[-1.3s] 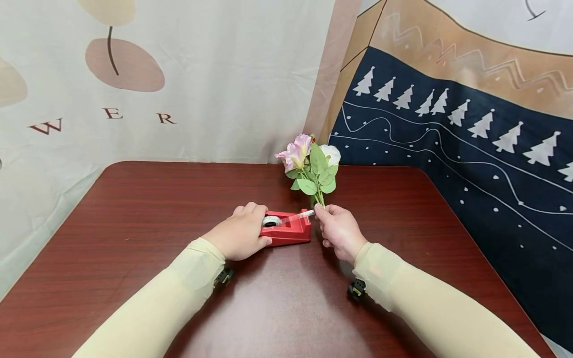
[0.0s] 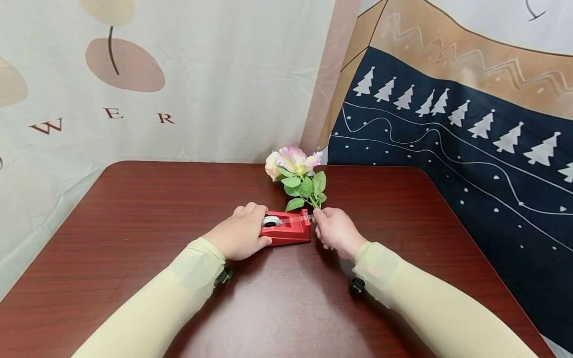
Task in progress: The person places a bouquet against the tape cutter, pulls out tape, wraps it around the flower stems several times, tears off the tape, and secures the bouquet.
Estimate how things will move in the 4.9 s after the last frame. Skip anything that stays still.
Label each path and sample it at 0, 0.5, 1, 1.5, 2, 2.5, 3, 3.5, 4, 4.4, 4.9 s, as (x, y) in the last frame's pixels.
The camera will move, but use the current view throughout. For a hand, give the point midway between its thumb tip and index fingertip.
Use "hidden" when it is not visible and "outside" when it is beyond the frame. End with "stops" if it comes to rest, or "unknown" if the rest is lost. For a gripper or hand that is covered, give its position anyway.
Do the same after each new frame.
bouquet of artificial flowers: (301, 180) (298, 183) (297, 185) (297, 184) (298, 184) (306, 184) (311, 172) (318, 168) (323, 162) stops
right hand: (306, 219) (306, 222) (305, 223) (306, 223) (306, 223) (310, 224) (316, 215) (320, 211) (327, 205) (333, 200) (328, 204)

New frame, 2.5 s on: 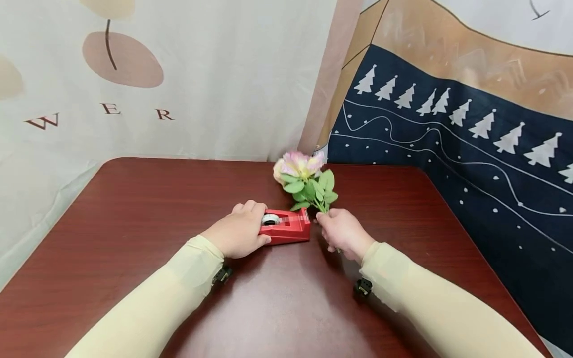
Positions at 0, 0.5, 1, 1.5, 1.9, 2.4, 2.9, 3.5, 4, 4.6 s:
bouquet of artificial flowers: (306, 183) (311, 171) (318, 167) (323, 161) (318, 162) (322, 161) (329, 158) (330, 173) (326, 184) (328, 189)
right hand: (310, 223) (315, 214) (320, 210) (327, 204) (333, 199) (328, 203) (326, 205) (323, 210) (321, 218) (322, 223)

